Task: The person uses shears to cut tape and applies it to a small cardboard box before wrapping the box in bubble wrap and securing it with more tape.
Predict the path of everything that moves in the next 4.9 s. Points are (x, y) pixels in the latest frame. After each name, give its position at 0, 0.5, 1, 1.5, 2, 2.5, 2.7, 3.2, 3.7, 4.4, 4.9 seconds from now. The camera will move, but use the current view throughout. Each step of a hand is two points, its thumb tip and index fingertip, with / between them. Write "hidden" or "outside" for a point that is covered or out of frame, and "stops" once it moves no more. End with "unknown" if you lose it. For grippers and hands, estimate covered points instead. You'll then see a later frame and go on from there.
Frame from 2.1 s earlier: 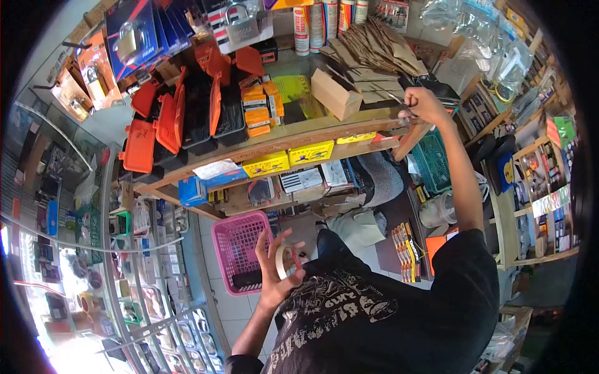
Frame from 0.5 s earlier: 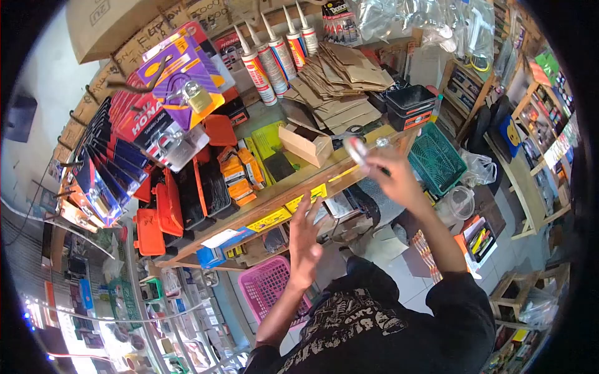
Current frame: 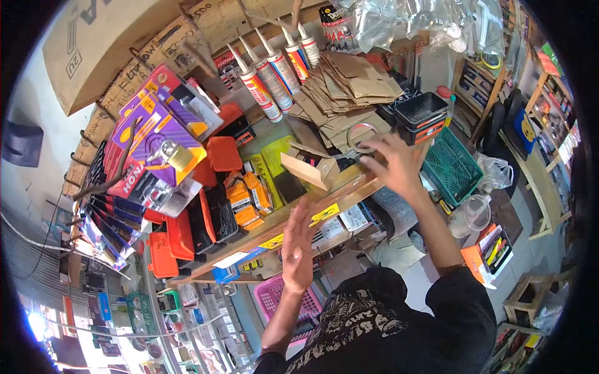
small brown cardboard box: (310, 168) (310, 168) (310, 168) (310, 168) (309, 164) (303, 163) (302, 161) (300, 160) (303, 167) stops
left hand: (301, 251)/(297, 202) (351, 245)/(334, 196) (358, 228)/(352, 201) (281, 149)/(270, 141) (290, 150)/(285, 146) (283, 151)/(279, 152) (281, 153)/(275, 151) (282, 157)/(279, 158) (287, 159)/(289, 164) (293, 157)/(293, 165) (300, 180)/(292, 164)
right hand: (366, 160)/(367, 143) (342, 209)/(336, 189) (362, 211)/(371, 197) (343, 200)/(353, 182) (319, 190)/(330, 170) (319, 188)/(326, 171) (319, 186)/(326, 169) (317, 178)/(322, 160) (312, 156)/(304, 142) stops

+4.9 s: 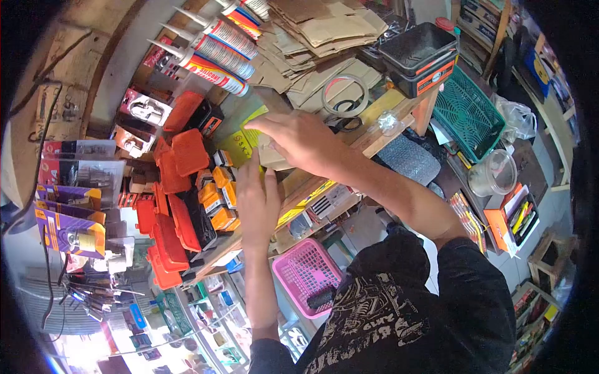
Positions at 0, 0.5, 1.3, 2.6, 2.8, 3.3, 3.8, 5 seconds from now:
small brown cardboard box: (275, 154) (291, 148) (290, 151) (288, 155) (288, 155) (288, 157) (288, 156) (286, 163)
strip of clear tape: hidden (271, 124) (287, 138) (281, 146) (281, 147) (281, 149) (282, 148) (280, 156)
left hand: (268, 171)/(256, 151) (276, 172)/(260, 145) (287, 169)/(257, 158) (288, 178)/(257, 167) (288, 178)/(257, 165) (283, 181)/(252, 164) (287, 179)/(260, 163) (294, 187)/(251, 176)
right hand: (274, 141)/(253, 124) (285, 109)/(284, 85) (311, 126)/(321, 95) (303, 135)/(312, 97) (303, 134)/(312, 99) (305, 133)/(312, 98) (304, 134)/(310, 102) (303, 141)/(309, 109)

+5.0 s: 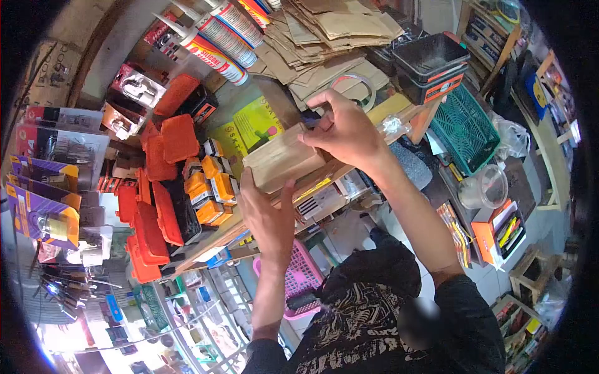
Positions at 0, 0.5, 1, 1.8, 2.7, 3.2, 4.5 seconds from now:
left hand: (289, 184)/(245, 168) (284, 184)/(247, 165) (280, 181)/(246, 164) (293, 173)/(256, 150) (312, 181)/(297, 141) (314, 185)/(298, 140) (308, 204)/(300, 144)
right hand: (304, 135)/(314, 104) (302, 142)/(311, 113) (306, 133)/(313, 109) (310, 138)/(313, 113) (310, 141)/(314, 126) (321, 144)/(321, 115) (309, 181)/(319, 131)

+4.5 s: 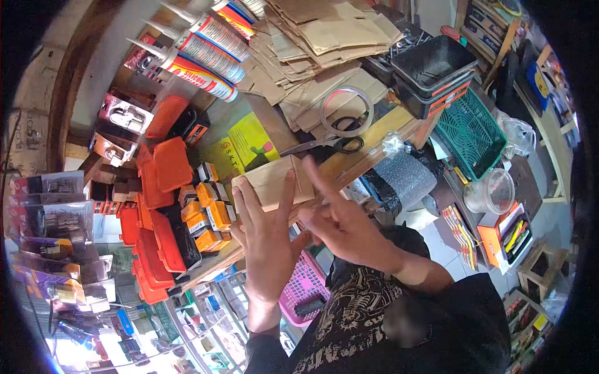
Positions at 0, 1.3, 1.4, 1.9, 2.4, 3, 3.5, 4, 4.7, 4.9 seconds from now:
small brown cardboard box: (273, 183) (267, 186) (268, 188) (262, 188) (283, 188) (292, 195) stops
left hand: (305, 232)/(292, 174) (303, 221)/(274, 176) (301, 222)/(273, 177) (260, 221)/(220, 192) (262, 222)/(248, 211) (288, 229)/(282, 228) (287, 230)/(280, 229) (291, 226)/(281, 226) (280, 226)/(272, 227) (281, 225)/(275, 228)
right hand: (302, 219)/(311, 159) (312, 196)/(296, 171) (315, 182)/(289, 169) (307, 166)/(289, 168) (318, 166)/(305, 153) (288, 151)/(297, 146) (286, 156)/(298, 148) (286, 156)/(297, 147) (285, 157)/(299, 148) (285, 156)/(302, 148)

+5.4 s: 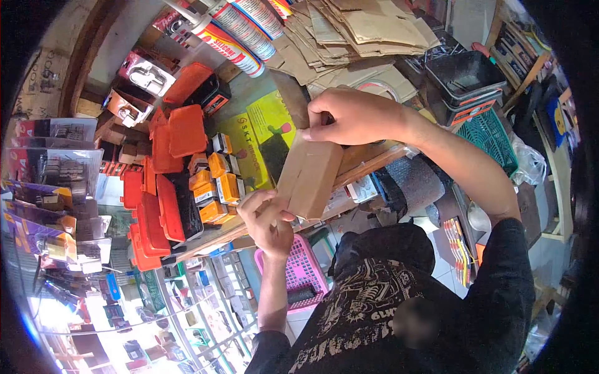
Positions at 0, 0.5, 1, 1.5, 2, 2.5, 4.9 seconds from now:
small brown cardboard box: (310, 174) (308, 175) (308, 175) (310, 173) (307, 168) (298, 158) (284, 138)
sheet of bubble wrap: (413, 181) (413, 181) (413, 181) (413, 181) (413, 181) (413, 181) (360, 267)
left hand: (282, 206)/(281, 199) (287, 225)/(258, 209) (279, 229)/(261, 218) (286, 208)/(287, 208) (287, 203)/(284, 205) (277, 192)/(279, 194) (303, 245)/(308, 229)
right hand: (308, 138)/(324, 132) (310, 122)/(324, 115) (333, 125)/(339, 117) (327, 130)/(346, 134) (307, 129)/(316, 122) (289, 119)/(296, 112) (410, 321)/(408, 311)

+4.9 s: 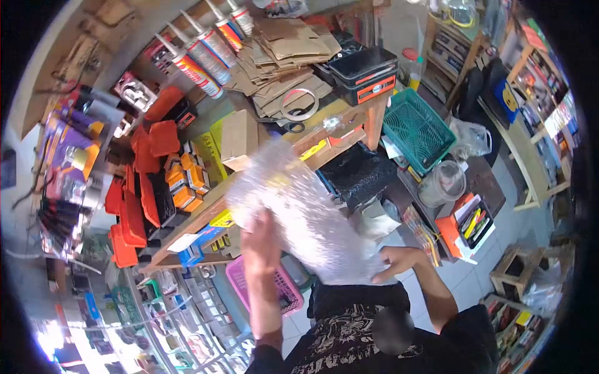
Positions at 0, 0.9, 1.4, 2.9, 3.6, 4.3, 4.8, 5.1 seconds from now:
small brown cardboard box: (239, 138) (239, 138) (239, 138) (239, 161) (243, 158) (252, 153) (251, 154) (247, 154)
sheet of bubble wrap: (301, 217) (220, 136) (207, 135) (171, 157) (187, 148) (193, 143) stops
left hand: (257, 217)/(259, 201) (192, 92)/(163, 95) (246, 197)/(223, 171) (160, 184)/(174, 181) (189, 184)/(184, 172) (231, 195)/(211, 162) (229, 192)/(210, 163) (222, 186)/(207, 161)
right hand: (376, 284)/(372, 278) (255, 188)/(252, 189) (232, 173)/(229, 176) (246, 173)/(223, 147) (260, 166)/(228, 144) (268, 159)/(256, 140) (264, 163)/(259, 142) (259, 163)/(258, 142)

